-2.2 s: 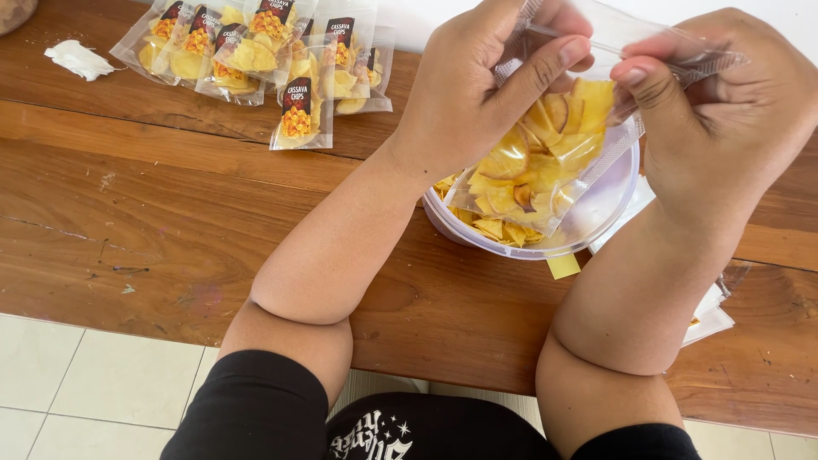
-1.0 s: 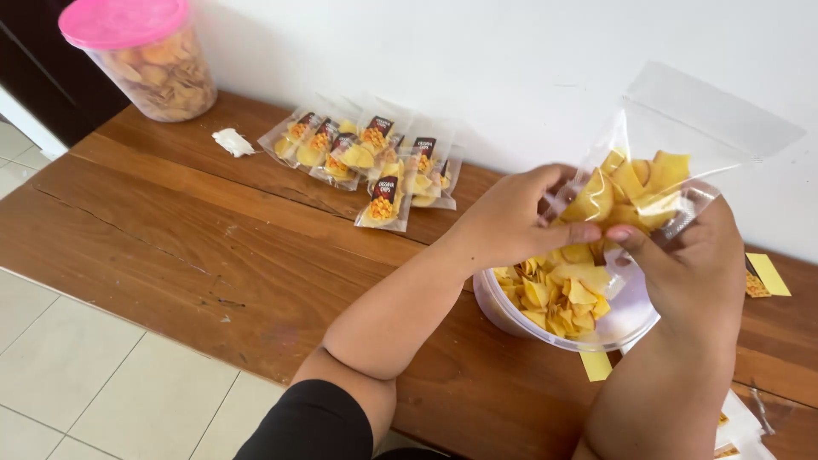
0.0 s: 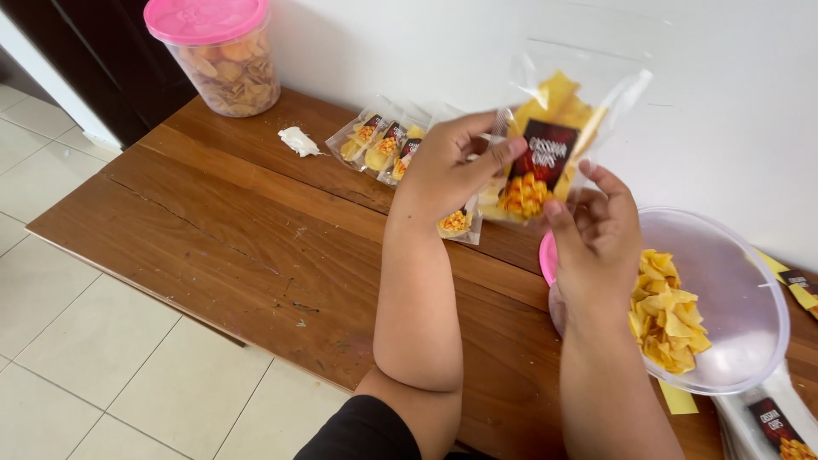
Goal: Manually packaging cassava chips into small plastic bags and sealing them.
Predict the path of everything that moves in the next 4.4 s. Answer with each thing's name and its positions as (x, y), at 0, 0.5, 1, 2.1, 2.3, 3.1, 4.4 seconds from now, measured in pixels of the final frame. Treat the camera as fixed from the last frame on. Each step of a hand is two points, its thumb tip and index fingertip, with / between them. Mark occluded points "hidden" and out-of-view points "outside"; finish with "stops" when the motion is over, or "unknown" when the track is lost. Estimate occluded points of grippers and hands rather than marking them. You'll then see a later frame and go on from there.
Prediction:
filled clear bag of cassava chips: (547, 148) (480, 145) (474, 151) (575, 158) stops
clear labeled zip bag: hidden hidden hidden (617, 237) (617, 237) (633, 248) outside
left hand: (524, 145)/(531, 122) (470, 160)/(465, 146) (474, 162)/(463, 150) (669, 313)/(682, 287) (586, 301)/(590, 243) (597, 299)/(608, 245) outside
right hand: (551, 201)/(587, 167) (491, 161)/(506, 154) (482, 169)/(495, 168) (621, 195)/(639, 185) (591, 236)/(615, 211) (622, 228)/(628, 227) (800, 291)/(790, 266)

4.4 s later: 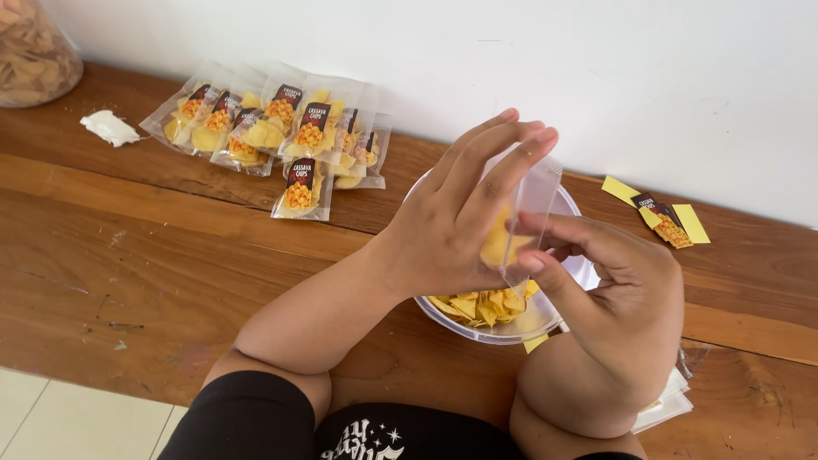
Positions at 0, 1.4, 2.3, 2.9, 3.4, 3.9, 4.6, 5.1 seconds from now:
clear labeled zip bag: (530, 220) (485, 226) (475, 214) (461, 212) (539, 171) (560, 226) (518, 268) (492, 232)
left hand: (545, 265)/(545, 143) (536, 267)/(538, 231) (536, 260)/(519, 241) (510, 248)/(521, 256) (503, 230)/(499, 236) (502, 226)/(517, 222) (511, 371)/(594, 200) (545, 273)/(548, 169)
right hand: (525, 250)/(522, 223) (528, 303)/(538, 216) (529, 319)/(554, 193) (512, 285)/(544, 195) (526, 228)/(547, 250) (520, 234)/(541, 266) (547, 282)/(545, 294) (561, 214)/(611, 220)

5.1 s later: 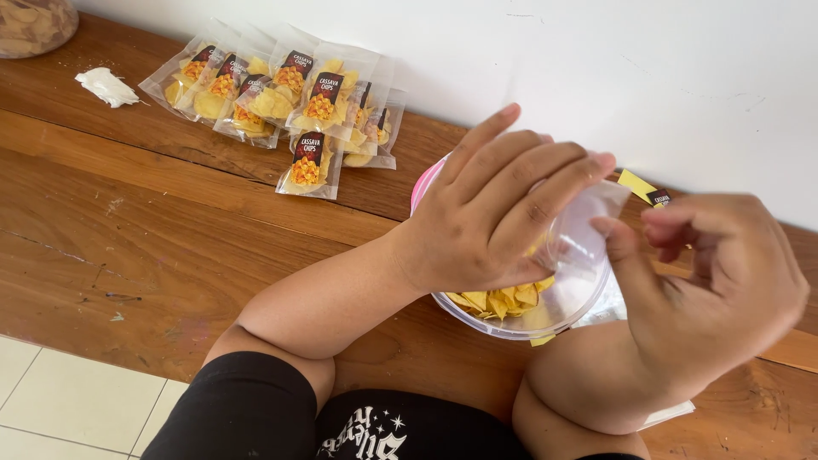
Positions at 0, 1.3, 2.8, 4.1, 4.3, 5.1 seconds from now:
clear labeled zip bag: (578, 230) (631, 180) (554, 263) (589, 269) (581, 268) (528, 162)
left hand: (588, 273)/(601, 158) (574, 236)/(599, 158) (533, 285)/(610, 204) (483, 287)/(544, 210) (483, 282)/(530, 208) (553, 239)/(556, 116)
right hand: (600, 209)/(654, 219) (584, 256)/outside (514, 306)/(512, 279) (585, 362)/(587, 294) (585, 354)/(580, 295) (614, 294)/(616, 270)

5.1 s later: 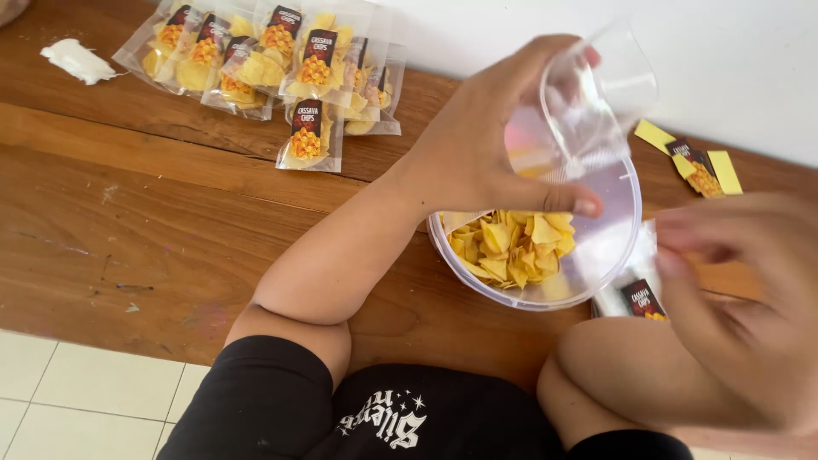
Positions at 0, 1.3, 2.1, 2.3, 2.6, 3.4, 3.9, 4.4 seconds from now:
clear labeled zip bag: (569, 128) (574, 147) (564, 135) (563, 143) (562, 145) (560, 155) (558, 182) (560, 190)
handful of cassava chips: hidden hidden hidden hidden hidden (565, 241) (677, 172) (683, 152)
left hand: (598, 215)/(602, 71) (610, 203)/(589, 100) (585, 188)/(587, 58) (589, 197)/(591, 77) (579, 203)/(588, 88) (583, 218)/(598, 119) (558, 247)/(604, 146) (561, 256)/(609, 153)
right hand: (655, 264)/(658, 239) (518, 245)/(518, 205) (565, 255)/(536, 253) (557, 265)/(529, 242) (534, 297)/(482, 257) (581, 245)/(573, 233) (714, 190)/(729, 156) (706, 162)/(726, 144)

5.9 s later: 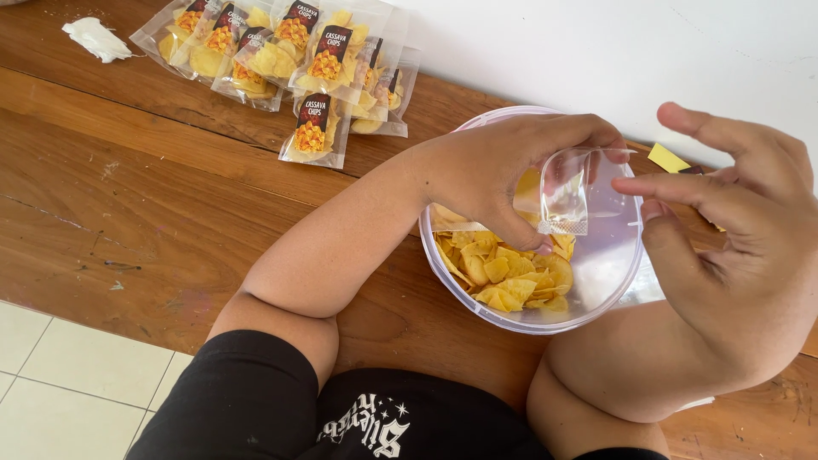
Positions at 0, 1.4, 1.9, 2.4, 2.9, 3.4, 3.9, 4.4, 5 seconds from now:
clear labeled zip bag: (556, 194) (534, 99) (550, 112) (554, 110) (557, 124) (558, 172) (556, 163) (607, 198) (576, 119)
handful of cassava chips: hidden hidden hidden (532, 234) (650, 240) (657, 178) hidden hidden hidden
left hand: (550, 257)/(617, 164) (566, 121)/(566, 42) (581, 160)/(585, 59) (588, 160)/(590, 63) (561, 175)/(599, 92) (557, 223)/(619, 144) (558, 235)/(635, 118) (551, 257)/(622, 177) (578, 194)/(623, 61)
right hand: (661, 187)/(630, 173) (522, 249)/(543, 207) (526, 258)/(515, 204) (536, 223)/(531, 209) (640, 242)/(640, 225) (641, 158)/(642, 158) (584, 199)/(601, 156) (743, 188)/(710, 190) (564, 225)/(604, 190)

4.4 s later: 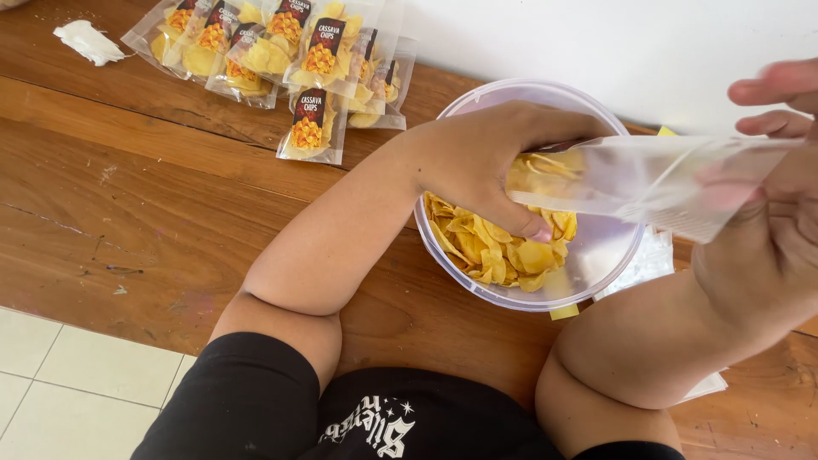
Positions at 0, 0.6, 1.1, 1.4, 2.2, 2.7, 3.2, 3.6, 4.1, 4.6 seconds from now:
clear labeled zip bag: (607, 181) (572, 100) (568, 91) (562, 92) (563, 117) (561, 173) (555, 184) (568, 114) (558, 107) (558, 108)
handful of cassava chips: hidden hidden hidden hidden (631, 212) (651, 148) hidden hidden hidden hidden
left hand: (549, 245)/(622, 159) (576, 179)/(620, 35) (600, 145)/(615, 6) (598, 155)/(614, 8) (572, 188)/(622, 83) (544, 238)/(628, 161) (540, 242)/(607, 176) (571, 172)/(599, 100) (568, 157)/(594, 98) (568, 163)/(588, 98)
right hand: (751, 165)/(716, 169) (564, 211)/(604, 174) (537, 283)/(507, 216) (536, 285)/(491, 221) (644, 210)/(656, 200) (686, 150)/(704, 160) (650, 166)/(617, 142) (533, 251)/(522, 225) (423, 316)/(445, 213) (478, 307)/(479, 277)

